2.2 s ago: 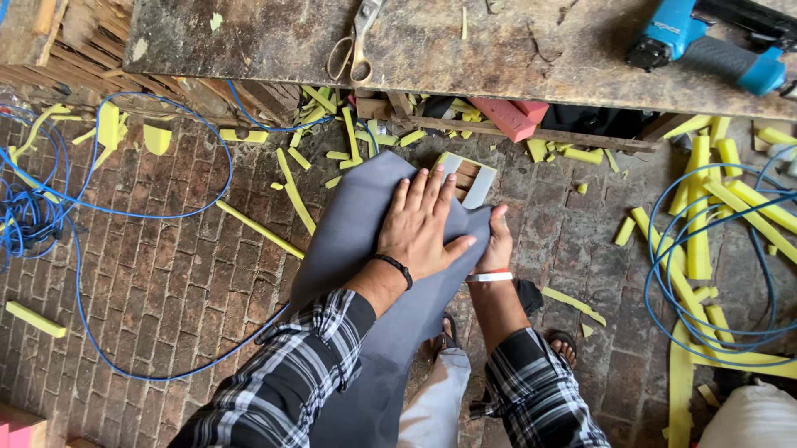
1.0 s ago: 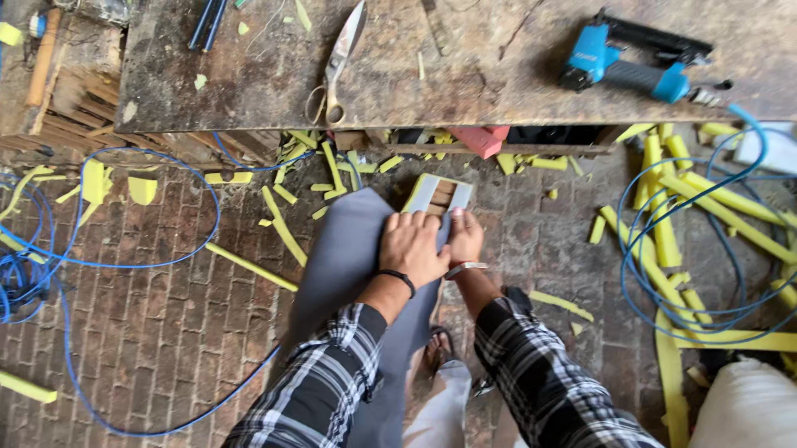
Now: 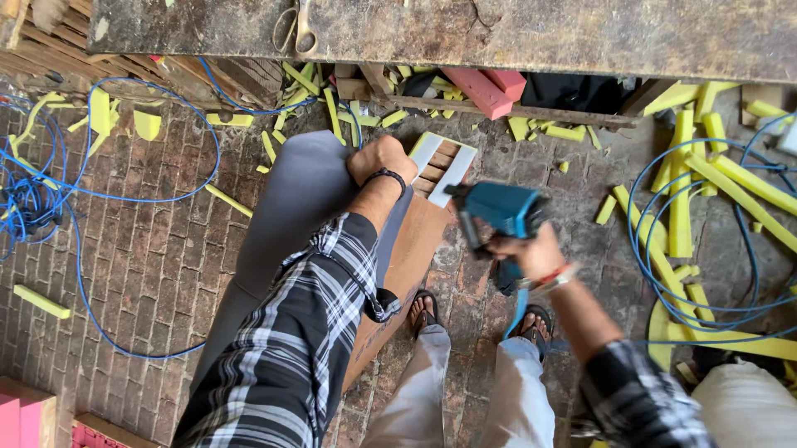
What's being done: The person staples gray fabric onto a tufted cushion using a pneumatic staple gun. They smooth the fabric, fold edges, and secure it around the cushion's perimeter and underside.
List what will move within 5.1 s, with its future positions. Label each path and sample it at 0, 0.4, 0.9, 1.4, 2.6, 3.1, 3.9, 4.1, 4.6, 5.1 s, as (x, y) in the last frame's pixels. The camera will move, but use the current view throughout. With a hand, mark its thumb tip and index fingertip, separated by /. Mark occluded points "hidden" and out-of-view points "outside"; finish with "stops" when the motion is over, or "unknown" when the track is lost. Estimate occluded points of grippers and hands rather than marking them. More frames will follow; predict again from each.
blue pneumatic staple gun: (501, 218) (457, 229) (448, 238) (434, 268) (429, 280) (273, 211) (271, 263) stops
wooden cushion frame covered in gray fabric: (326, 255) (326, 249) (324, 278) (324, 278) (307, 271) (303, 281) (301, 281) (301, 297) (308, 304) (311, 313)
left hand: (402, 162)/(394, 157) (401, 162)/(395, 159) (364, 260)/(347, 216) (371, 283)/(353, 226) (362, 262)/(349, 223) (307, 381)/(292, 340) (241, 363)/(243, 343) (239, 372)/(241, 368) (296, 417)/(301, 417) (289, 341)/(281, 304)
right hand: (494, 246)/(493, 207) (457, 258)/(447, 239) (444, 264)/(444, 243) (433, 294)/(433, 279) (437, 312)/(443, 278) (305, 234)/(266, 201) (328, 392)/(318, 385) (333, 402)/(321, 379) (347, 427)/(334, 411) (340, 441)/(339, 442)

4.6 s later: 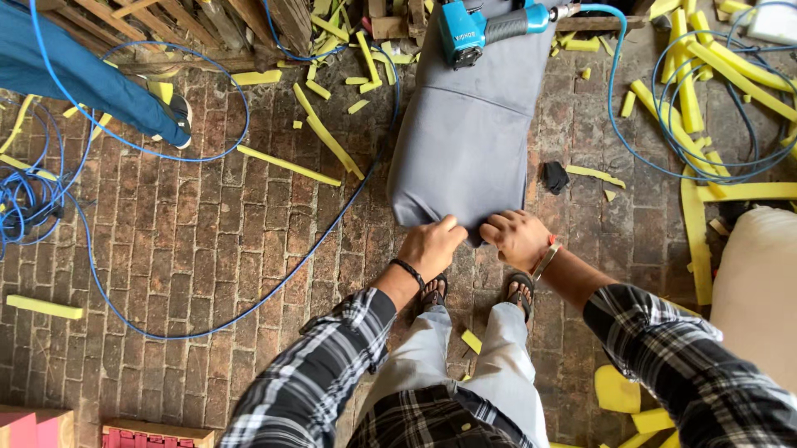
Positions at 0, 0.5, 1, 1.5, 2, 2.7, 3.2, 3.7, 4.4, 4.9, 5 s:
blue pneumatic staple gun: (488, 25) (488, 25) (488, 25) (488, 25) (479, 4) (525, 229) (523, 234) (541, 148) (553, 147) (555, 151) (553, 145)
left hand: (459, 238)/(462, 240) (445, 166)/(441, 125) (498, 223)/(489, 177) (495, 224)/(494, 170) (482, 227)/(485, 163) (461, 223)/(477, 170) (453, 224)/(474, 170) (495, 222)/(475, 162) (521, 157)/(498, 114) (498, 170)/(483, 122) (494, 172)/(482, 122)
right hand: (500, 247)/(487, 234) (504, 250)/(507, 246) (494, 261)/(491, 251) (507, 253)/(509, 244) (481, 69)/outside (518, 253)/(512, 235) (516, 258)/(510, 246) (507, 151)/(506, 155) (512, 159)/(512, 159) (537, 179)/(538, 161) (538, 176)/(537, 150)

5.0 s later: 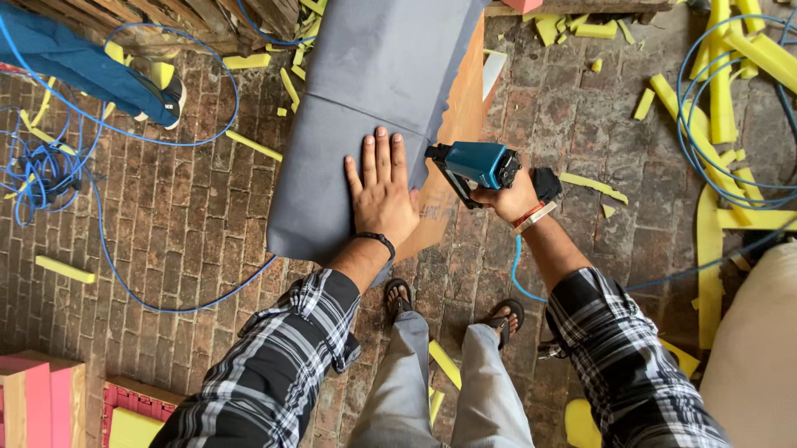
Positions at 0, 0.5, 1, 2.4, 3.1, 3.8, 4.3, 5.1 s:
blue pneumatic staple gun: (476, 167) (463, 197) (443, 235) (583, 1) outside outside hidden hidden
wooden cushion frame covered in gray fabric: (377, 112) (377, 112) (377, 112) (369, 107) (366, 78) (333, 152) (292, 204) (267, 221)
left hand: (414, 191)/(393, 135) (409, 196)/(392, 134) (394, 189)/(396, 142) (405, 129)/(369, 87) outside (291, 76)/(296, 79) (212, 189)/(230, 181) (232, 210)/(231, 209)
right hand: (475, 198)/(476, 166) (464, 227)/(461, 194) (451, 257)/(453, 250) (589, 82)/(604, 24) outside (395, 93)/(386, 91) (278, 179)/(307, 186) (264, 216)/(281, 217)

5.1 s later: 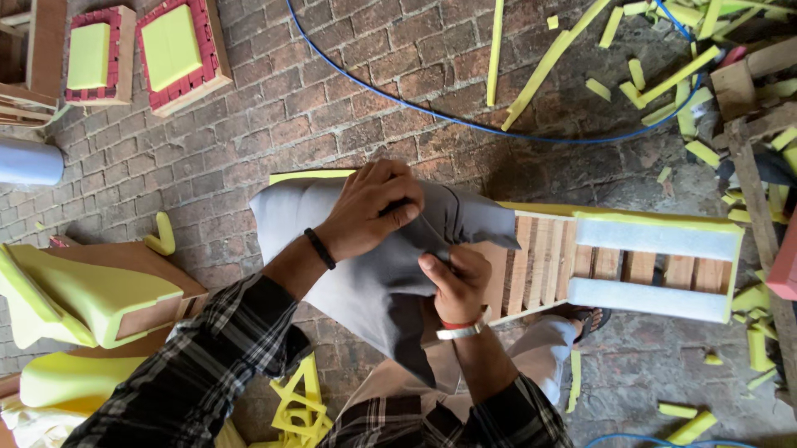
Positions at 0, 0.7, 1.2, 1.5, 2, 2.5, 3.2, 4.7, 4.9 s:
blue pneumatic staple gun: hidden hidden hidden hidden hidden hidden hidden outside (744, 307)
wooden cushion frame covered in gray fabric: (417, 255) (419, 255) (392, 253) (393, 243) (360, 240) (359, 239) (355, 238) (438, 266) (425, 268)
left hand: (414, 214)/(414, 204) (396, 174)/(410, 174) (370, 204)/(360, 157) (402, 245)/(360, 177) (365, 217)/(335, 183) (351, 212)/(344, 201) (371, 214)/(353, 200) (447, 235)/(373, 181) (450, 236)/(387, 178)
right hand: (420, 264)/(427, 267) (428, 227)/(434, 242) (393, 225)/(396, 225) (419, 233)/(406, 203) (368, 211)/(370, 187) (364, 203)/(364, 195) (395, 198)/(390, 211) outside (659, 292)/(667, 245)

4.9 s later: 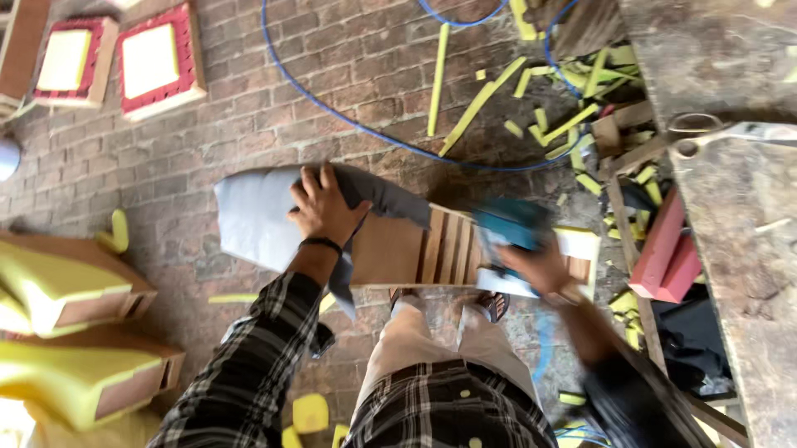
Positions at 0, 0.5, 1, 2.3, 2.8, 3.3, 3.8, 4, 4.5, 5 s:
blue pneumatic staple gun: (511, 233) (400, 200) (402, 205) outside outside outside outside outside outside (795, 271)
wooden cushion frame covered in gray fabric: (349, 230) (337, 225) (336, 225) (414, 257) (428, 293) (420, 302) (413, 302) (412, 305) (412, 296) (419, 289)
left hand: (369, 208)/(324, 161) (374, 209)/(326, 161) (378, 218)/(330, 159) (526, 241)/(533, 211) (535, 346)/(554, 325) (509, 337)/(525, 322) (502, 329)/(520, 302) (492, 367)/(487, 321) (482, 362)/(483, 319) (483, 355)/(482, 311)
right hand: (500, 249)/(507, 219) (407, 218)/(406, 207) (409, 225)/(406, 211) (549, 309)/(517, 291) (515, 399)/(498, 367) (510, 353)/(492, 345) (504, 360)/(493, 348) (500, 361)/(487, 352) (548, 357)/(556, 353) (712, 277)/outside

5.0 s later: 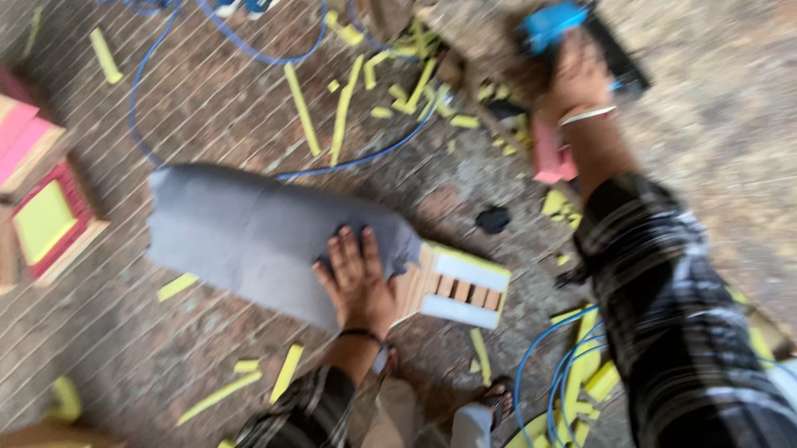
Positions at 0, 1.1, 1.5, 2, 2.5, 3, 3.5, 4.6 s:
blue pneumatic staple gun: (575, 44) (431, 270) (428, 281) (426, 288) (427, 296) (423, 312) (418, 322) (401, 431)
left hand: (392, 279)/(360, 233) (390, 274)/(359, 225) (389, 281)/(359, 228) (381, 277)/(358, 225) (380, 297)/(344, 258) (380, 308)/(346, 260) (378, 323)/(353, 266) (378, 338)/(383, 324)
right hand: (536, 97)/(572, 13) (437, 291)/(450, 272) (431, 304)/(453, 275) (426, 314)/(431, 284) (429, 323)/(432, 295) (430, 338)/(435, 311) (428, 349)/(429, 317) (396, 429)/(392, 428)

